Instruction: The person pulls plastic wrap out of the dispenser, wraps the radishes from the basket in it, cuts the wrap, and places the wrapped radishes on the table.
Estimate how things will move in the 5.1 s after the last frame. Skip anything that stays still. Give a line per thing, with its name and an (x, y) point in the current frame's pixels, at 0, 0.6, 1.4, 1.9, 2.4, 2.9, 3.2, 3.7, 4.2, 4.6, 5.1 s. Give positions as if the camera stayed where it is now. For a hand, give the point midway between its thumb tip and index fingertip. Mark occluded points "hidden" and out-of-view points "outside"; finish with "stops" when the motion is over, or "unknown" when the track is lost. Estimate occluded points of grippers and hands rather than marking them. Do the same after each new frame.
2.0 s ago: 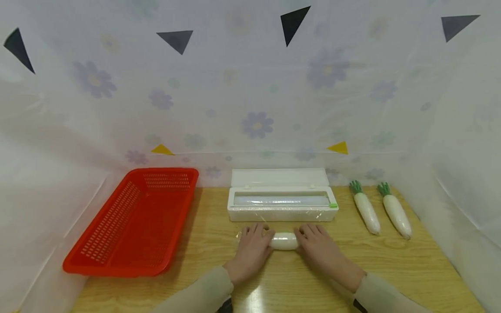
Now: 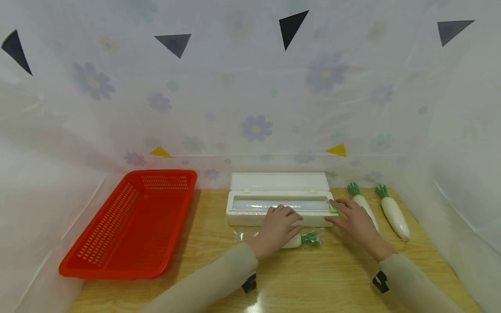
green slide cutter: (333, 210) (334, 209) (331, 209) (298, 209) (265, 209) (238, 209) (232, 211) stops
sheet of clear plastic wrap: (301, 234) (301, 234) (301, 234) (301, 234) (301, 234) (301, 234) (301, 234) (301, 234) (280, 234) stops
left hand: (305, 224) (334, 209) (332, 211) (302, 211) (268, 211) (241, 210) (233, 211) (233, 211) (263, 234) (272, 245) (272, 240)
right hand: (331, 211) (332, 210) (332, 210) (332, 210) (332, 210) (332, 210) (331, 210) (334, 206) (304, 235) (296, 244) (295, 244)

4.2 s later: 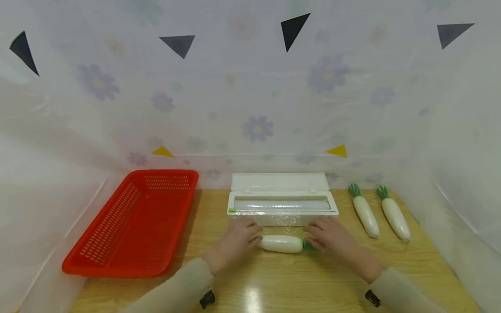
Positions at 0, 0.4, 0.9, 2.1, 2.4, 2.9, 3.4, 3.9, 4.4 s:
white radish with green leaves: (286, 244) (285, 243) (286, 242) (287, 265) (287, 270) (287, 269) (289, 265) (288, 259) (286, 251)
sheet of clear plastic wrap: (282, 234) (284, 233) (284, 233) (283, 255) (283, 258) (284, 258) (287, 259) (286, 256) (284, 250)
left hand: (264, 233) (274, 244) (274, 239) (274, 268) (272, 273) (270, 266) (269, 262) (267, 258) (267, 248)
right hand: (306, 234) (297, 244) (296, 244) (296, 264) (298, 272) (297, 271) (297, 263) (297, 257) (295, 252)

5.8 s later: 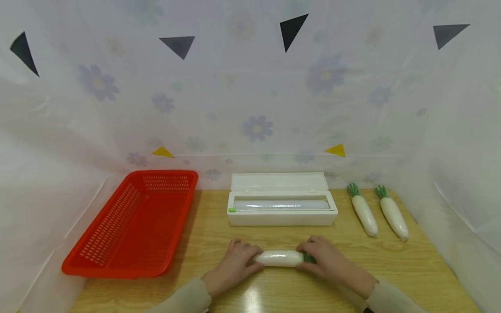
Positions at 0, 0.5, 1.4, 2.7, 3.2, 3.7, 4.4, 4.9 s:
white radish with green leaves: (283, 258) (282, 253) stops
sheet of clear plastic wrap: (281, 258) (280, 253) stops
left hand: (266, 260) (266, 254) (262, 251) (264, 249) (264, 252) (252, 252) (262, 248) (258, 249)
right hand: (297, 259) (296, 252) (295, 251) stops

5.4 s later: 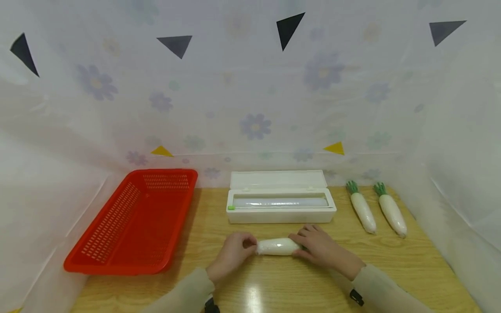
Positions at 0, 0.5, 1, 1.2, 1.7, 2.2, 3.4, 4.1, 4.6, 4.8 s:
left hand: (260, 248) (265, 245) (268, 245) stops
right hand: (293, 245) (292, 245) (292, 244) (293, 245) (301, 244) (321, 243) (322, 244) (321, 239) stops

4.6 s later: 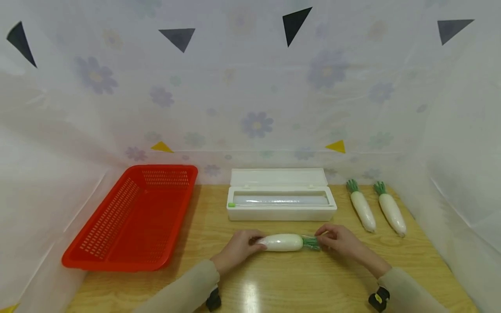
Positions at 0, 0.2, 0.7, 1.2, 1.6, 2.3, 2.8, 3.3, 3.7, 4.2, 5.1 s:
white radish with green leaves: (287, 243) (287, 243) (287, 243) (284, 246) (287, 252) (292, 255) (294, 257) (321, 247) (347, 232) (357, 205) (343, 207)
sheet of clear plastic wrap: (287, 243) (287, 243) (287, 243) (284, 246) (287, 252) (292, 255) (294, 257) (321, 247) (347, 232) (357, 205) (343, 207)
left hand: (270, 243) (270, 242) (269, 241) (272, 251) (280, 260) (294, 263) (296, 265) (280, 263) (263, 254) (254, 248) (250, 246)
right hand: (319, 239) (318, 239) (314, 235) (301, 245) (297, 249) (298, 247) (297, 251) (320, 241) (347, 226) (359, 202) (343, 207)

